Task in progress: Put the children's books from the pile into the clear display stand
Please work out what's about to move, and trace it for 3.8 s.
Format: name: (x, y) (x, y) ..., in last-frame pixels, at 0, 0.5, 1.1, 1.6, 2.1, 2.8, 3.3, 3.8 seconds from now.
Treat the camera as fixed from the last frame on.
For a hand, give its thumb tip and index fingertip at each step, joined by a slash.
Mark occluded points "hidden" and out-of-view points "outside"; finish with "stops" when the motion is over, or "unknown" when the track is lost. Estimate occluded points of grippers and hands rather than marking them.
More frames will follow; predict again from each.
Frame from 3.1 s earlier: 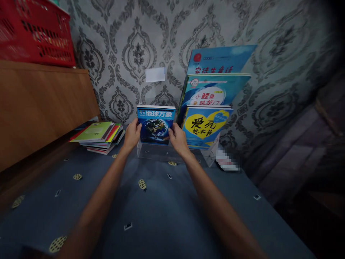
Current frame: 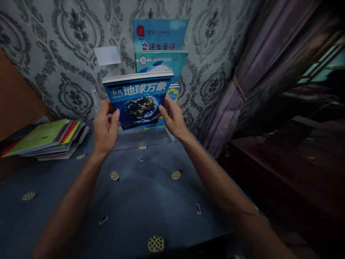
blue book with Earth cover: (139, 104) (158, 113) (164, 118) (165, 117) (161, 125) stops
left hand: (120, 109)/(120, 104) (142, 117)/(141, 114) (148, 120)/(149, 118) (149, 120)/(149, 116) (147, 126)/(148, 126) (148, 127)/(147, 130) stops
right hand: (157, 104)/(153, 100) (174, 112)/(169, 111) (180, 118)/(173, 114) (181, 118)/(174, 114) (174, 124)/(171, 124) (175, 126)/(172, 123) stops

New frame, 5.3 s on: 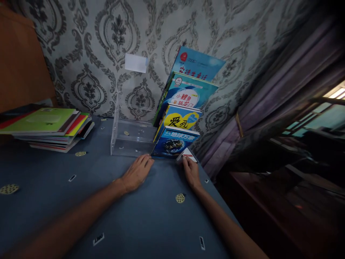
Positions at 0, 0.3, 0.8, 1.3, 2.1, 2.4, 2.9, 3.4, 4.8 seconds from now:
green-backed book with girl on cover: (42, 120) (42, 120) (42, 120) (42, 120) (42, 120) (42, 120) (43, 117) (42, 118) (48, 118)
left hand: (148, 167)/(155, 163) (148, 168)/(155, 165) (145, 168)/(151, 165) (131, 162)/(138, 161) (83, 133)/(80, 129) (67, 128)/(67, 124) (59, 132)/(51, 124) (43, 133)/(48, 124) (49, 130)/(53, 128)
right hand: (183, 156)/(181, 164) (182, 156)/(180, 165) (181, 157)/(179, 166) (180, 158)/(179, 167) (148, 167)/(152, 176) (122, 174)/(127, 183) stops

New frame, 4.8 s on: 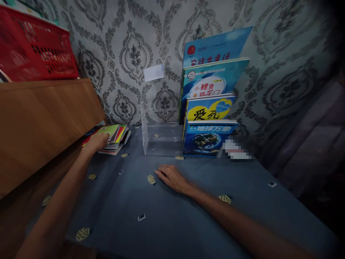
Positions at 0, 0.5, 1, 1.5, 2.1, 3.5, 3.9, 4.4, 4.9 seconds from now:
green-backed book with girl on cover: (105, 134) (103, 134) (102, 135) (102, 137) (98, 138) (116, 184) (123, 187) stops
right hand: (155, 171)/(160, 179) (155, 172)/(161, 179) (155, 172)/(161, 179) (155, 171)/(161, 179) (154, 170)/(161, 179) (159, 170)/(166, 179) (226, 149)/(225, 153) (222, 140)/(220, 137) (218, 138)/(217, 139)

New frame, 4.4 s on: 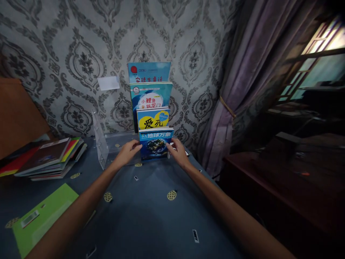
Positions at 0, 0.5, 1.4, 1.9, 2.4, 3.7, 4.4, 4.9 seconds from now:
blue book with Earth cover: (155, 145) (153, 145) (141, 147) (137, 147) (137, 147) (154, 144) (126, 146) (127, 148)
left hand: (142, 145)/(140, 147) (141, 144)/(141, 148) (128, 146)/(128, 150) (126, 145)/(125, 149) (125, 146)/(125, 150) (141, 144)/(140, 149) (114, 146)/(112, 151) (113, 151)/(112, 155)
right hand: (166, 143)/(166, 141) (163, 142)/(163, 142) (150, 143)/(153, 146) (148, 144)/(150, 146) (147, 143)/(150, 147) (162, 141)/(164, 142) (138, 144)/(138, 145) (138, 147)/(138, 148)

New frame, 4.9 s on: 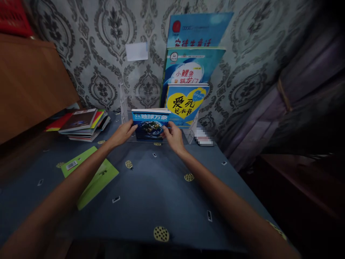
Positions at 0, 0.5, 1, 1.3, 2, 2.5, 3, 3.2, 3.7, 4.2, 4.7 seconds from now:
green-backed book with girl on cover: (89, 174) (88, 177) (93, 176) (102, 192) (108, 198) (103, 196) (121, 175) (126, 178) (140, 184) (139, 182) (138, 178)
left hand: (137, 126)/(134, 130) (95, 151)/(98, 148) (82, 165)/(85, 156) (95, 172)/(100, 161) (88, 235)/(94, 199) (87, 212)/(95, 193) (130, 137)/(123, 148) (141, 140)/(132, 149) (145, 161)/(149, 160) (122, 171)/(126, 160) (117, 169)/(120, 163)
right hand: (161, 126)/(162, 127) (161, 128)/(162, 128) (139, 160)/(137, 158) (113, 189)/(108, 179) (124, 188)/(118, 175) (132, 233)/(119, 196) (138, 187)/(133, 189) (153, 173)/(146, 178) (160, 169)/(154, 166) (155, 171)/(149, 163) (159, 196)/(150, 173)

